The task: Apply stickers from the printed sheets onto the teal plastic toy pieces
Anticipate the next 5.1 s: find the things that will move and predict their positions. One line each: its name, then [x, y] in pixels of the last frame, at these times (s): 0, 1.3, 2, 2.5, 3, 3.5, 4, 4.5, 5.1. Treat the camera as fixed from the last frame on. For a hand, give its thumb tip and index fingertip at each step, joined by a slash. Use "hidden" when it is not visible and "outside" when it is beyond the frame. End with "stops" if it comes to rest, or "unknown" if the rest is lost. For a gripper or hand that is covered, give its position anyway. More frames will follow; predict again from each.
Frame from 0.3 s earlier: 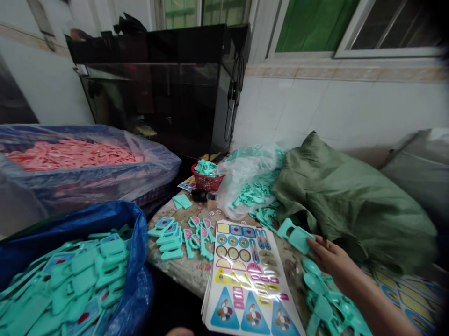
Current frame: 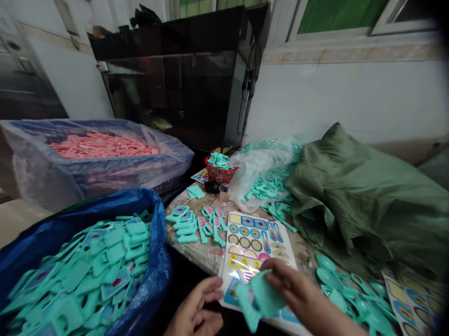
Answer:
teal toy monitor piece: [258, 297] [234, 272] [234, 273] [232, 272] [231, 278] stops
blue square heart sticker: [248, 221] [248, 221] [267, 218] [235, 258] [228, 262] stops
right hand: [267, 276]/[261, 277] [258, 225]/[259, 228] [275, 207]/[280, 217] [244, 255]/[252, 263] [236, 265]/[245, 268] stops

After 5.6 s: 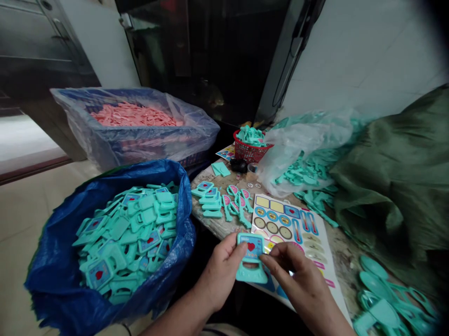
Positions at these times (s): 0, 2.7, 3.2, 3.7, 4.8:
teal toy monitor piece: [250, 258] [215, 195] stops
teal toy monitor piece: hidden hidden hidden [303, 312] [274, 246]
blue square heart sticker: [251, 246] [217, 192] stops

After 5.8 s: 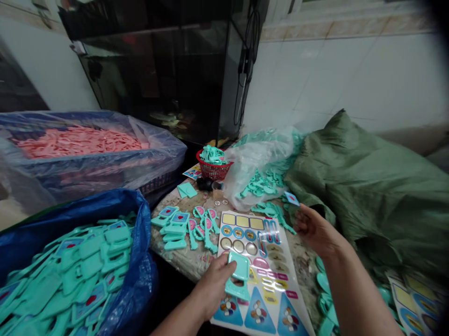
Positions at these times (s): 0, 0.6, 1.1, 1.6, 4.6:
teal toy monitor piece: [239, 274] [233, 272] [232, 272] [230, 271] [186, 224]
blue square heart sticker: [291, 199] [237, 264] [225, 261] [222, 262] [188, 220]
left hand: [241, 260]/[240, 257] [209, 254]/[231, 251] [197, 261]/[221, 248] [192, 262]/[216, 247] unknown
right hand: [296, 206]/[302, 216] [250, 267]/[258, 276] [237, 268]/[245, 275] [232, 268]/[240, 274] [259, 283]/[260, 283]

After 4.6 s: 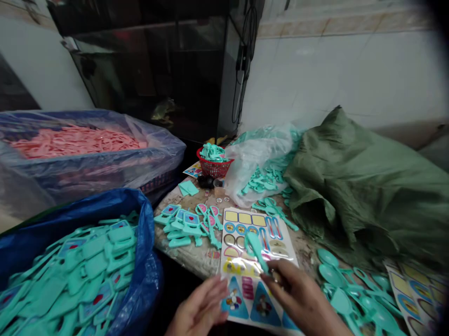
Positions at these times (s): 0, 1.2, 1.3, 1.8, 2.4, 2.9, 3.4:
teal toy scissor half: [256, 249] [234, 287] [235, 287] [235, 287] [235, 288] [227, 289] [225, 289]
pink semicircle sticker: hidden [264, 260] [264, 260] [262, 258] [251, 271] [228, 273] [222, 274]
right hand: [264, 276]/[264, 276] [275, 255]/[276, 259] [273, 256]/[275, 260] [266, 255]/[273, 259] [260, 265]/[267, 276] [236, 272]/[240, 284] [230, 273]/[238, 281]

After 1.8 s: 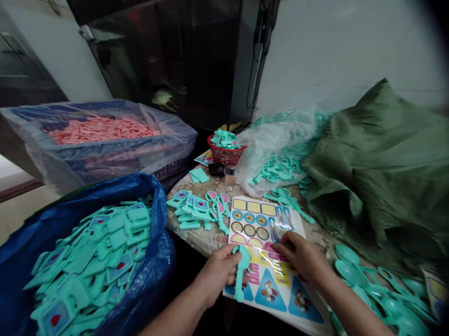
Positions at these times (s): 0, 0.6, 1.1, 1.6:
teal toy scissor half: [241, 270] [241, 270] [233, 270] [230, 271]
pink semicircle sticker: [271, 246] [259, 257] [234, 256] [229, 256]
left hand: [245, 253]/[246, 250] [240, 251]/[246, 248] [226, 259]/[232, 245] [223, 260]/[230, 248]
right hand: [275, 244]/[283, 249] [268, 252]/[275, 264] [242, 256]/[247, 268] [237, 256]/[244, 265]

